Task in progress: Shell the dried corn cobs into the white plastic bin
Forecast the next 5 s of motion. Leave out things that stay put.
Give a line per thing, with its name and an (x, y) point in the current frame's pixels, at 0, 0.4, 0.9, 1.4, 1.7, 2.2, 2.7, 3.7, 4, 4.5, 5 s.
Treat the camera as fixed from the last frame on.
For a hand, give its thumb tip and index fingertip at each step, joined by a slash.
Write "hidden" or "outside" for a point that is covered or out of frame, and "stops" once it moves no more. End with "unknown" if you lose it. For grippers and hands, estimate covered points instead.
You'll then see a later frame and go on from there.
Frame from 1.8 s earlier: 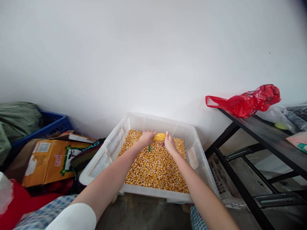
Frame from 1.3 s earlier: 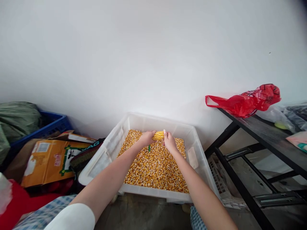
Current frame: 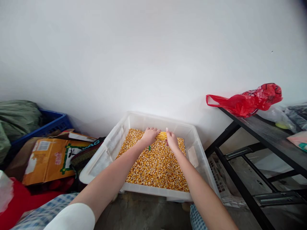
dried corn cob: (161, 135) (161, 135) (161, 138) (159, 135) (157, 130) (152, 136) (152, 136) (152, 135) (153, 135) (152, 135) (154, 137)
left hand: (155, 138)/(159, 134) (155, 138)/(158, 134) (155, 140)/(159, 136) (154, 138)/(158, 134) (152, 128)/(154, 118) (150, 120)/(150, 124) unknown
right hand: (168, 130)/(165, 135) (169, 130)/(164, 136) (169, 133)/(165, 137) (163, 132)/(162, 134) (163, 131)/(159, 133) (155, 136)/(154, 139) (155, 136)/(153, 142) unknown

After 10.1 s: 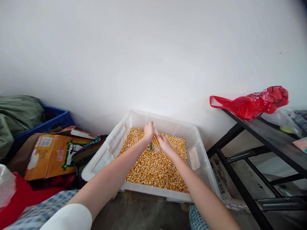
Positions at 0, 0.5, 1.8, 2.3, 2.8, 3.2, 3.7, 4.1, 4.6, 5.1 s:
dried corn cob: (155, 136) (157, 135) (168, 133) (168, 136) (167, 134) (170, 133) (169, 133) (168, 134) (165, 132) (165, 132)
left hand: (152, 121)/(154, 124) (155, 118)/(158, 123) (171, 142)/(173, 137) (172, 143)/(173, 138) (174, 139)/(176, 134) (174, 142)/(175, 132) (173, 140)/(173, 133) (171, 132)/(173, 135) unknown
right hand: (157, 134)/(154, 137) (160, 132)/(155, 133) (171, 126)/(171, 126) (172, 127)/(173, 122) (171, 127)/(176, 120) (172, 126)/(177, 121) (172, 127)/(178, 119) (173, 128)/(179, 119) (165, 129)/(163, 129) (164, 130)/(163, 130)

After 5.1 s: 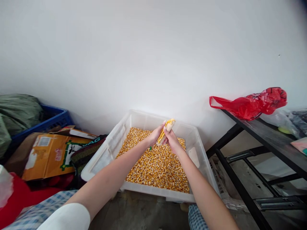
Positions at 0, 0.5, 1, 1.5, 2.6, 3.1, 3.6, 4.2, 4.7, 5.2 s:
dried corn cob: (165, 132) (165, 132) (164, 131) (165, 131) (164, 131) (164, 130) (156, 124) (153, 130) (155, 130) (157, 133)
right hand: (164, 130)/(163, 130) (163, 133)/(163, 131) (161, 135)/(162, 129) (159, 138)/(163, 127) (160, 136)/(163, 125) (165, 132)/(166, 123) (160, 132)/(157, 134) (157, 137)/(155, 137) (158, 135)/(156, 138) (159, 133)/(156, 135)

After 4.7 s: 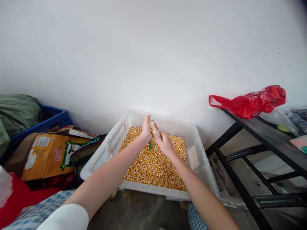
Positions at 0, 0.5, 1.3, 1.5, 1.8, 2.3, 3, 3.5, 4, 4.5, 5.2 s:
dried corn cob: (153, 130) (156, 133) (159, 137) (159, 137) (159, 135) (155, 138) (155, 141) (151, 140) (157, 134) (166, 129) (173, 140)
left hand: (149, 115)/(152, 121) (153, 116)/(156, 123) (158, 120)/(164, 128) (158, 120)/(163, 127) (157, 118)/(163, 126) (157, 116)/(156, 124) (154, 123)/(156, 128) (152, 122)/(152, 127) (153, 118)/(159, 123) (169, 141)/(170, 139) (175, 149)/(174, 149)
right hand: (156, 134)/(155, 137) (158, 132)/(155, 134) (159, 131)/(157, 136) (161, 131)/(157, 135) (163, 129)/(157, 132) (155, 139)/(152, 140) (148, 147)/(148, 139) (151, 148)/(147, 140) (155, 133)/(153, 131) unknown

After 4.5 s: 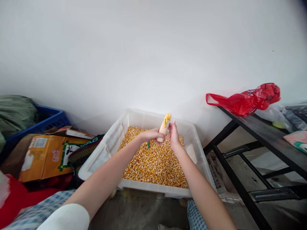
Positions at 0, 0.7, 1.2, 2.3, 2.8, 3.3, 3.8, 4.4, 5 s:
dried corn cob: (164, 128) (171, 139) (172, 138) (172, 138) (168, 134) (171, 137) (164, 134) (163, 134) (161, 134)
left hand: (167, 139)/(168, 137) (173, 148)/(172, 148) (170, 144)/(168, 142) (173, 144)/(171, 140) (172, 140)/(171, 139) (172, 144)/(171, 142) (170, 139)/(167, 139) (167, 140)/(165, 139) (164, 140)/(161, 141)

